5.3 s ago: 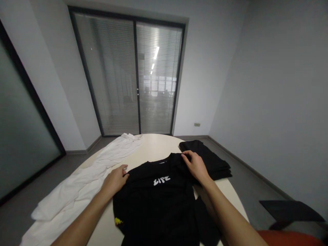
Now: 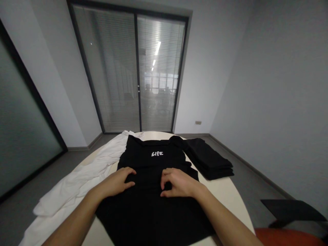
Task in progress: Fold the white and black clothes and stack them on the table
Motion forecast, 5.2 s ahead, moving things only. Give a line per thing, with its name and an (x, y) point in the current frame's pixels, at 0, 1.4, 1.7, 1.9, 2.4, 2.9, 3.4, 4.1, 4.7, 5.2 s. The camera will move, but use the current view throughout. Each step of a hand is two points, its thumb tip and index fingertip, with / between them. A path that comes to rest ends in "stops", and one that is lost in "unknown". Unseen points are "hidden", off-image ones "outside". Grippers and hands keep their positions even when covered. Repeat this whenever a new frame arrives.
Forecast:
black T-shirt with white LIFE print: (156, 183) (156, 185) (155, 186) (155, 186) (155, 187) (156, 187) (155, 188) (155, 188) (156, 191) (155, 191)
left hand: (134, 183)/(137, 174) (133, 173)/(133, 176) (133, 177)/(135, 172) (132, 182)/(135, 171) (139, 180)/(141, 169) (141, 197)/(144, 174) (134, 175)/(132, 163) (123, 164)/(123, 159) (123, 165)/(127, 155) (111, 159)/(113, 153)

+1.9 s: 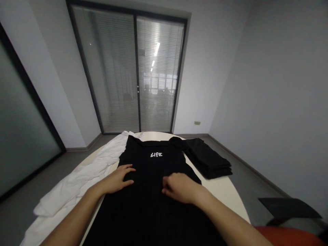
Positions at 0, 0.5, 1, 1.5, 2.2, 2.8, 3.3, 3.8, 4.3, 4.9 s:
left hand: (133, 182)/(135, 171) (139, 180)/(141, 169) (142, 196)/(144, 174) (134, 175)/(132, 163) (124, 164)/(123, 159) (123, 165)/(127, 155) (112, 159)/(113, 154) (125, 159)/(126, 158) (125, 158)/(124, 151) (140, 169)/(136, 159)
right hand: (167, 192)/(167, 189) (186, 163)/(180, 160) (188, 167)/(185, 166) (168, 186)/(165, 180) outside/(134, 237) outside (144, 180)/(142, 176) (148, 178)/(146, 173) (150, 175)/(148, 167) (160, 154)/(163, 146)

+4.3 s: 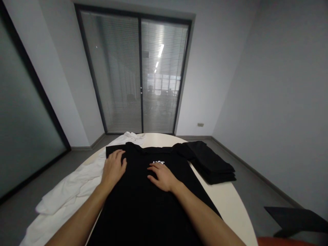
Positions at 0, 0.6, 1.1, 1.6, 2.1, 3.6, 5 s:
left hand: (125, 159)/(124, 152) (140, 171)/(136, 160) (140, 171)/(137, 160) stops
right hand: (149, 177)/(148, 169) (161, 156)/(164, 147) (155, 150)/(157, 151) (144, 153)/(146, 148) (188, 155)/(193, 151) (190, 144)/(194, 141) (174, 155)/(176, 149)

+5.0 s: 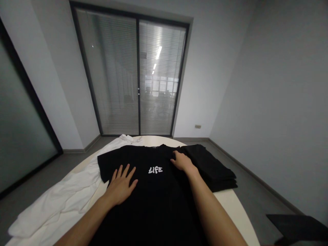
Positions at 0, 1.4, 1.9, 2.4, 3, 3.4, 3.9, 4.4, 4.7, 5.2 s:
right hand: (172, 160)/(174, 153) (174, 160)/(175, 155) (187, 158)/(184, 159) (160, 164)/(164, 157) (160, 164)/(163, 157) (160, 163)/(163, 156) (160, 161)/(164, 156) (132, 156)/(129, 153) (126, 158)/(124, 151) (171, 156)/(169, 153)

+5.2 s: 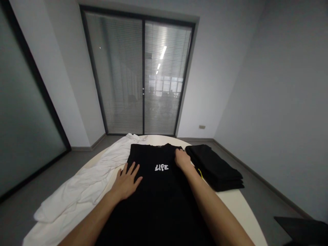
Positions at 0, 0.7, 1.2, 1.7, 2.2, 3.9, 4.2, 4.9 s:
left hand: (140, 177)/(139, 165) (119, 167)/(124, 164) (126, 166)/(126, 163) (127, 168)/(128, 162) (128, 168)/(128, 163) (138, 171)/(138, 164) stops
right hand: (177, 155)/(175, 153) (175, 165)/(178, 159) (192, 165)/(190, 165) (197, 170)/(191, 170) (200, 172)/(197, 173) (184, 150)/(182, 149) unknown

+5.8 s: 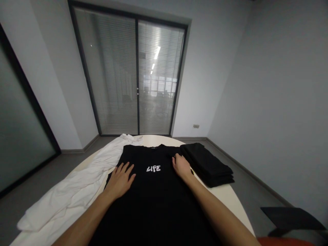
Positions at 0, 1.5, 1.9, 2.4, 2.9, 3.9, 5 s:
left hand: (133, 175)/(133, 165) (121, 170)/(120, 166) stops
right hand: (173, 159)/(174, 160) (177, 162)/(178, 162) (188, 157)/(186, 158) (187, 159)/(182, 152) (182, 162)/(177, 150) (173, 162)/(173, 157) (168, 166)/(171, 158)

